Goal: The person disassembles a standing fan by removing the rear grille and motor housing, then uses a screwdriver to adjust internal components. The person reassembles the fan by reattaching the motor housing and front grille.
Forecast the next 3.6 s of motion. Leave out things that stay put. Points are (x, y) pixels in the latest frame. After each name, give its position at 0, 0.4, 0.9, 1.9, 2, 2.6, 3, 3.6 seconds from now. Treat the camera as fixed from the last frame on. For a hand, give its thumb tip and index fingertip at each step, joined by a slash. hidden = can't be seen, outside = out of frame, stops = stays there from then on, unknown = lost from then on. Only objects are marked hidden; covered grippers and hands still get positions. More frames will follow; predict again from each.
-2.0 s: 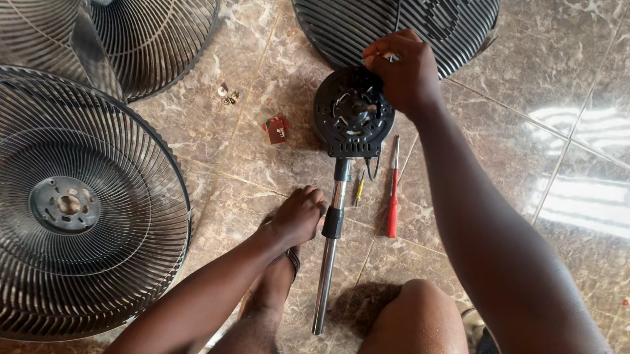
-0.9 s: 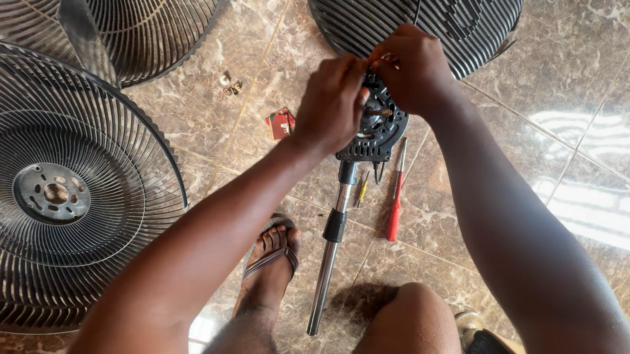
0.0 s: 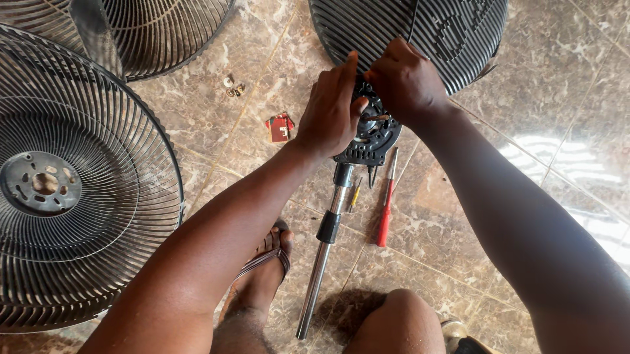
red-handled screwdriver: (388, 201) (388, 201) (388, 201) (388, 201) (388, 201) (431, 198) (495, 94) (480, 55)
left hand: (364, 100)/(354, 57) (365, 99)/(351, 54) (364, 102)/(355, 57) (365, 102)/(358, 59) (365, 102)/(357, 61) (363, 102)/(359, 70) (366, 103)/(362, 71) (367, 100)/(367, 69)
right hand: (365, 76)/(375, 78) (367, 73)/(371, 73) (368, 69)/(374, 74) (371, 76)/(379, 72) (391, 76)/(393, 81) (436, 204)/(435, 208) (549, 85)/(545, 95) (520, 33)/(521, 40)

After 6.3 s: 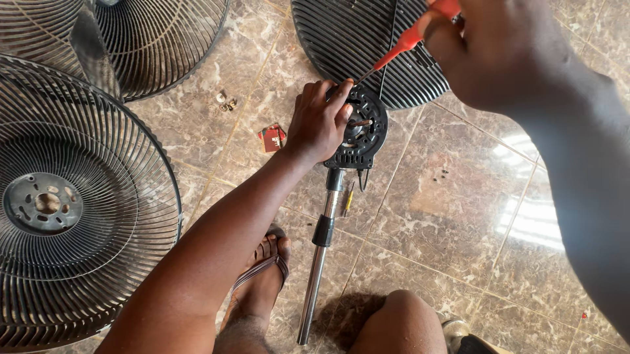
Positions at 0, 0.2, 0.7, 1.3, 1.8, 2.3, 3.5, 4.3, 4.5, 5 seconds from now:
red-handled screwdriver: (411, 36) (413, 39) (416, 43) (417, 42) (408, 50) hidden (400, 48) (388, 51) (398, 58) (387, 57)
left hand: (350, 106)/(347, 79) (350, 107)/(348, 79) (351, 107)/(348, 79) (350, 108)/(340, 76) (349, 108)/(340, 77) (350, 109)/(341, 77) (348, 108)/(340, 77) (347, 109)/(339, 79) (345, 110)/(338, 80) (346, 112)/(336, 83)

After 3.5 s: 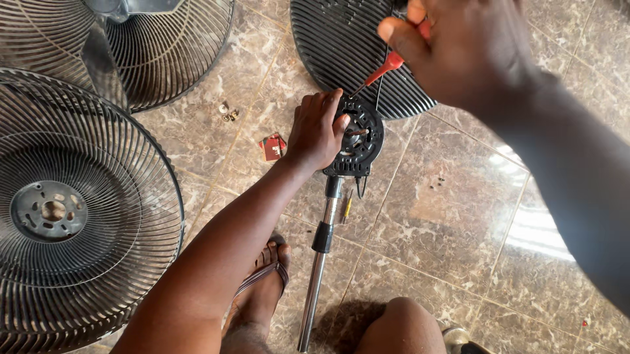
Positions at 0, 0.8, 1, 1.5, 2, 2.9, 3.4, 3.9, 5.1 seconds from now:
red-handled screwdriver: (394, 61) (384, 64) (393, 73) (385, 77) (382, 87) (371, 83) (420, 91) (434, 170) (382, 188)
left hand: (346, 117)/(338, 87) (346, 118)/(338, 89) (344, 119)/(336, 90) (344, 121)/(334, 93) (342, 122)/(333, 95) (340, 127)/(332, 92) (338, 127)/(334, 96) (345, 120)/(355, 103) (349, 134)/(350, 114)
right hand: (390, 36)/(416, 22) (391, 70)/(396, 52) (394, 64)/(398, 50) (385, 53)/(400, 42) (388, 83)/(393, 61) (374, 75)/(386, 64) (429, 89)/(442, 91) (447, 190)/(443, 187) (334, 250)/(334, 240)

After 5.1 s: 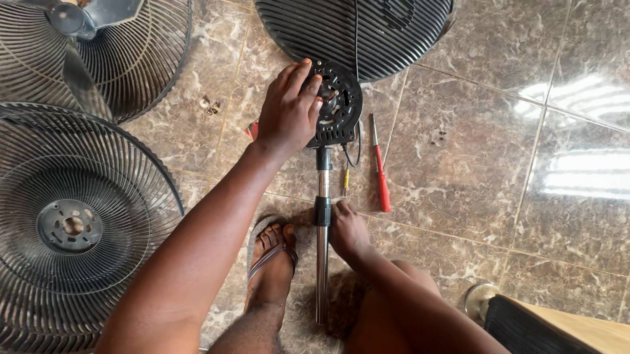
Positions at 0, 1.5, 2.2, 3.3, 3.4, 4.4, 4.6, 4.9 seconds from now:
small screw: hidden (362, 118) (347, 117) (356, 122) (363, 120) (361, 127) (355, 131) (353, 125)
left hand: (319, 98)/(317, 76) (333, 140)/(322, 77) (334, 141)/(314, 80) (326, 142)/(310, 84) (326, 143)/(309, 85) (325, 146)/(309, 85) (326, 148)/(301, 84) (327, 146)/(297, 81)
right hand: (335, 220)/(334, 211) (363, 122)/(366, 118) (350, 122)/(352, 117) (365, 117)/(365, 118) (376, 118)/(375, 119) (364, 130)/(364, 125) (361, 132)/(360, 127) (357, 126)/(357, 123)

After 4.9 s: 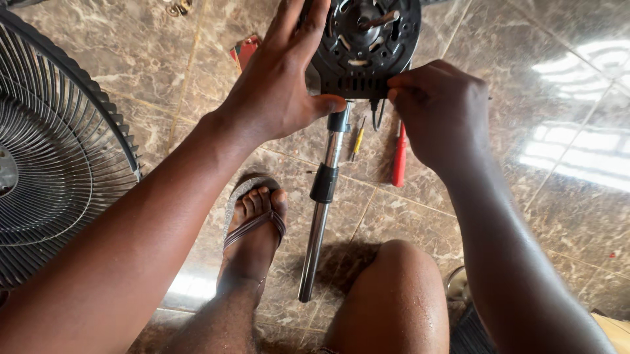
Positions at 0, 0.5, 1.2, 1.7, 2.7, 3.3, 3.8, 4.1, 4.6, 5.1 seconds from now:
red-handled screwdriver: (401, 140) (401, 140) (401, 140) (401, 140) (430, 131) (507, 135) (564, 131) (565, 119) (548, 113) (522, 104)
left hand: (342, 111)/outside (338, 105)/outside (336, 108)/outside (337, 110)/outside (341, 95)/outside (391, 98)/(388, 96) (391, 100)/(388, 93) stops
right hand: (393, 90)/(394, 84) (383, 92)/(388, 88) (381, 90)/(386, 87) (382, 89)/(387, 89) (427, 150)/(429, 150) (547, 161)/(544, 165) outside/(589, 128) (623, 107)/(589, 119) (606, 93)/(576, 117) (551, 84)/(602, 73)

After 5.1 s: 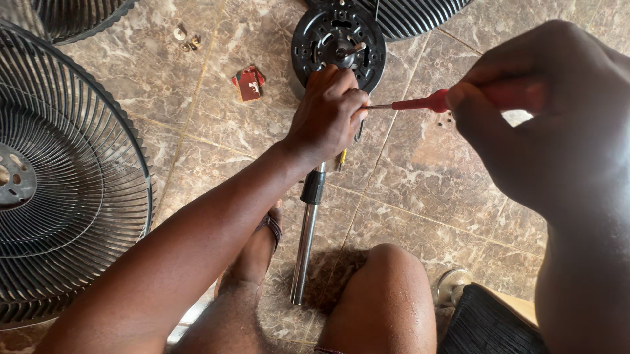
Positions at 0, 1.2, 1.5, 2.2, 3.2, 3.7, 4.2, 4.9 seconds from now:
red-handled screwdriver: (448, 99) (443, 87) (446, 88) (453, 97) (454, 81) (448, 83) (446, 89) (442, 90)
right hand: (467, 86)/(494, 76) (457, 59)/(489, 40) (467, 55)/(491, 34) (471, 73)/(503, 47) (478, 73)/(502, 24) (452, 68)/(473, 41) (463, 87)/(488, 72) (447, 73)/(465, 73)

